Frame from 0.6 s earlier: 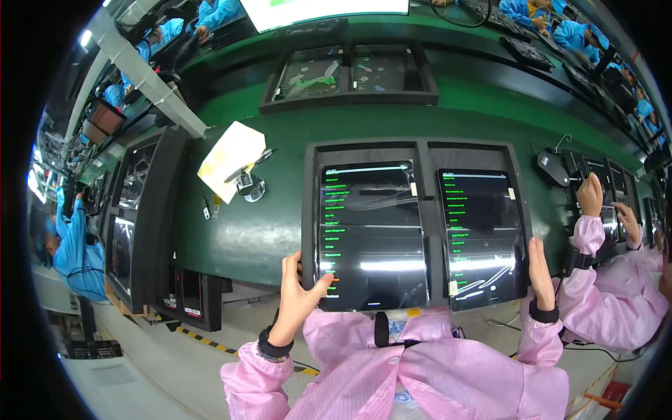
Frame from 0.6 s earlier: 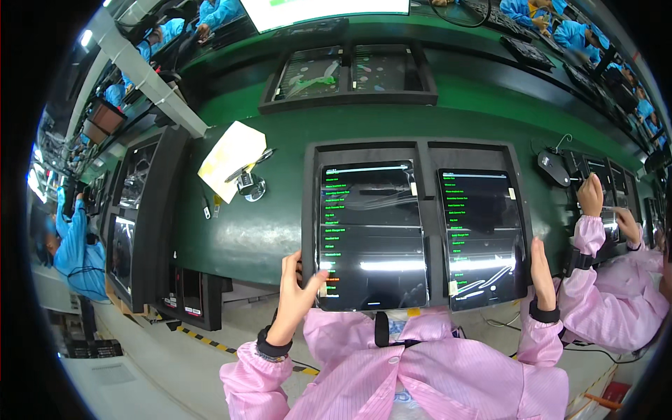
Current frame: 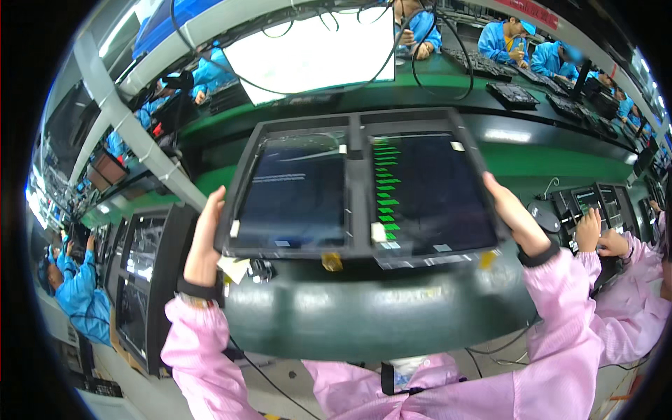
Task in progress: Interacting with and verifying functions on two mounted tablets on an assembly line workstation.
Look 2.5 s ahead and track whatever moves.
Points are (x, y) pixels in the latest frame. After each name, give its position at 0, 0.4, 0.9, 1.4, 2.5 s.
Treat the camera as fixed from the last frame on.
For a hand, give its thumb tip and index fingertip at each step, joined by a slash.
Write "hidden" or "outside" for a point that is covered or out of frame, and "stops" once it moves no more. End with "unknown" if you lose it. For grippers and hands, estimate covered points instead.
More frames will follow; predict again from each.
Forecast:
black foam tray holding two tablets: (357, 189) (320, 160) (356, 171) (417, 281) (417, 281)
left hand: (220, 189)/(241, 203) (243, 161)/(255, 174) (254, 158)/(272, 181) (268, 263)/(279, 259) (398, 385)/(403, 355)
right hand: (492, 175)/(470, 185) (403, 144)/(406, 156) (456, 160)/(443, 170) (535, 248)/(540, 224) (540, 319)/(536, 317)

